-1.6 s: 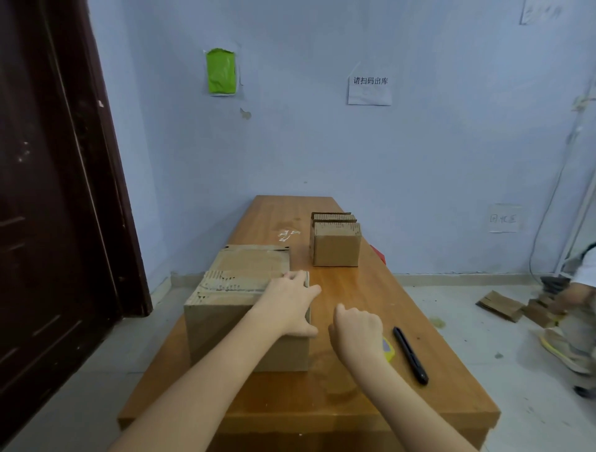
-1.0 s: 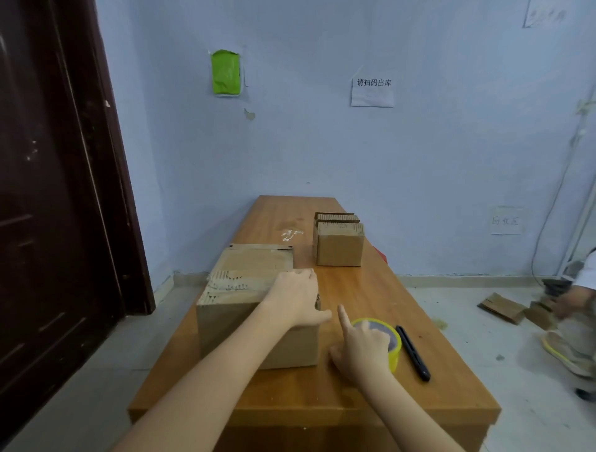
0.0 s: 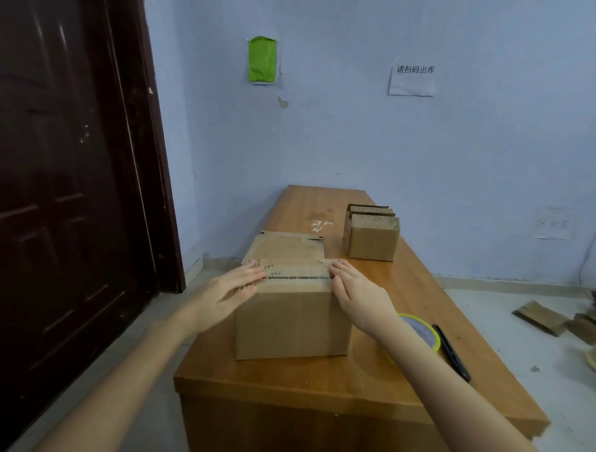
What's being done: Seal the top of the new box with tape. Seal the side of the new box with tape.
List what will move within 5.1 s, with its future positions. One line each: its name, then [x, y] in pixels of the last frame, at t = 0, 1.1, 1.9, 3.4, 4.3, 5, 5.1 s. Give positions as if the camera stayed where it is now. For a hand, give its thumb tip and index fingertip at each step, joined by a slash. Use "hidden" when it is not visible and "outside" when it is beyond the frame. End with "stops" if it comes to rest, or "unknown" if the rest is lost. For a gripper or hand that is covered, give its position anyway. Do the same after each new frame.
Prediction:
taped cardboard box: [292, 309] [344, 312] [354, 304] [345, 303] stops
yellow tape roll: [415, 337] [415, 337] [411, 339] [455, 289] [432, 293] [437, 332] [440, 326]
left hand: [266, 288]/[273, 269] [370, 320]/[358, 278] [380, 291]/[362, 283] [395, 220]/[395, 249] [359, 231]/[353, 254] [331, 225]/[332, 251] [338, 222]/[332, 253]
right hand: [334, 273]/[327, 261] [393, 281]/[404, 293] [391, 336]/[402, 345] [461, 288]/[437, 273] [429, 261]/[431, 289] [384, 271]/[431, 310] [386, 278]/[433, 305]

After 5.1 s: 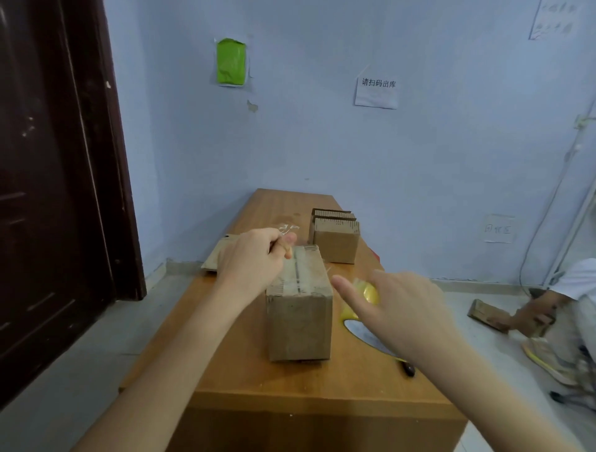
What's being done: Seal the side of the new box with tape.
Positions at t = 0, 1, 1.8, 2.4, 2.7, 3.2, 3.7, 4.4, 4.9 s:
yellow tape roll: [372, 322] [380, 315] [380, 310] [383, 317] [382, 321] [376, 326] [367, 329] [374, 324] [376, 323]
left hand: [291, 225]/[285, 255] [254, 249]/[250, 274] [261, 272]/[262, 289] [268, 278]/[264, 307] [267, 281]/[264, 305] [255, 285]/[245, 273] [265, 304]/[251, 283] [291, 296]/[294, 266] [319, 311]/[313, 267]
right hand: [328, 278]/[372, 303] [349, 267]/[372, 291] [324, 282]/[366, 286] [323, 290]/[368, 295] [323, 286]/[362, 307] [318, 287]/[357, 308] [312, 286]/[346, 311] [314, 287]/[353, 304] [322, 292]/[354, 298]

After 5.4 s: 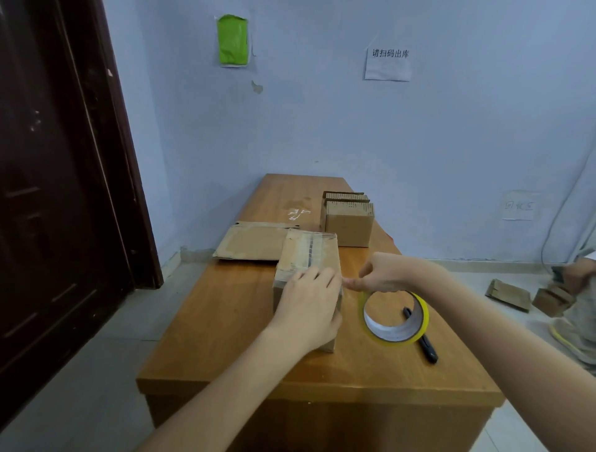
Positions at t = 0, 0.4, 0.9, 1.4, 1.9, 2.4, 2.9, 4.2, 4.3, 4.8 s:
yellow tape roll: [395, 314] [390, 318] [370, 317] [392, 310] [400, 308] [412, 330] [393, 335] [381, 330] stops
left hand: [344, 297]/[349, 264] [340, 293]/[349, 254] [339, 297]/[338, 283] [344, 286]/[345, 257] [338, 294]/[336, 279] [342, 284]/[348, 256] [345, 284]/[349, 255] [340, 294]/[349, 260] [343, 296]/[348, 260] [345, 290]/[348, 263]
right hand: [338, 279]/[372, 287] [336, 276]/[370, 292] [372, 311]/[370, 292] [405, 299]/[380, 274] [412, 292]/[379, 272] [395, 320]/[376, 283] [371, 314]/[363, 284] [349, 270]/[349, 284] [391, 251]/[399, 278] [417, 323]/[426, 326]

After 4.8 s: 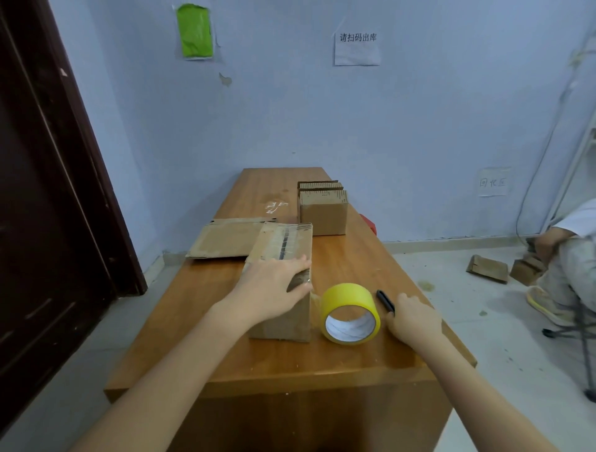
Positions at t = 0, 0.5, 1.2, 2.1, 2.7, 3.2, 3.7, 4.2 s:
black utility knife: [392, 309] [370, 281] [333, 295] [386, 293] [407, 309] [403, 317] hidden hidden
left hand: [313, 279]/[315, 252] [306, 283]/[316, 250] [295, 277]/[315, 252] [297, 280]/[315, 251] stops
right hand: [391, 304]/[400, 306] [376, 287]/[363, 286] [340, 288]/[323, 280] [399, 293]/[374, 276] [404, 310]/[412, 317] [405, 312]/[414, 319] [344, 256]/[338, 241] [321, 289]/[317, 299]

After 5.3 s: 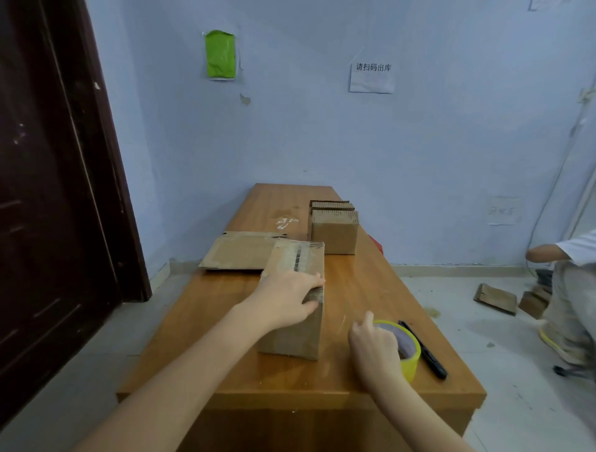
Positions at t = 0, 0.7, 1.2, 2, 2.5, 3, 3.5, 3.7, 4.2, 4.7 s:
taped cardboard box: [292, 299] [280, 302] [278, 304] [278, 301] [278, 302] [277, 299] [276, 298] [277, 297] [277, 298] [278, 304]
left hand: [319, 297]/[329, 270] [276, 313]/[286, 267] [254, 312]/[273, 283] [264, 305]/[270, 286] [283, 284]/[266, 291] [280, 302]/[270, 289] [259, 294]/[264, 283] [283, 295]/[265, 283] [259, 291]/[267, 284] [251, 274]/[260, 273]
right hand: [378, 367]/[367, 358] [297, 314]/[295, 276] [322, 314]/[310, 282] [315, 303]/[311, 290] [295, 280]/[315, 289] [295, 308]/[310, 287] [312, 300]/[314, 283] [298, 295]/[314, 282] [316, 294]/[316, 280] [321, 255]/[306, 250]

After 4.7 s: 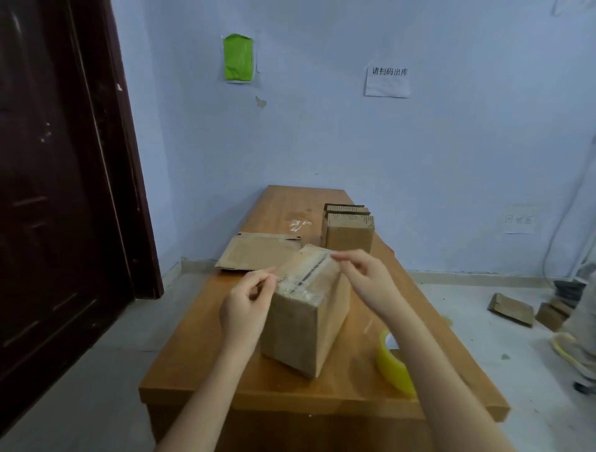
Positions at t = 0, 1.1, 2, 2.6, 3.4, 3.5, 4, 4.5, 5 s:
taped cardboard box: [305, 308] [316, 321] [323, 323] stops
yellow tape roll: [400, 362] [400, 362] [400, 362] [417, 358] [451, 286] [444, 276] [406, 281] [414, 309] [424, 336]
left hand: [272, 276]/[281, 275] [272, 255]/[286, 257] [281, 239]/[281, 247] [362, 257]/[366, 233] [378, 248]/[380, 255] [370, 239]/[373, 248] [336, 244]/[333, 256] [274, 249]/[270, 258] [291, 277]/[287, 290]
right hand: [342, 259]/[327, 254] [341, 284]/[359, 304] [382, 289]/[386, 295] [404, 385]/[399, 313] [464, 290]/[454, 264] [460, 267]/[448, 257] [440, 263]/[439, 292] [399, 266]/[434, 292] [364, 301]/[415, 303]

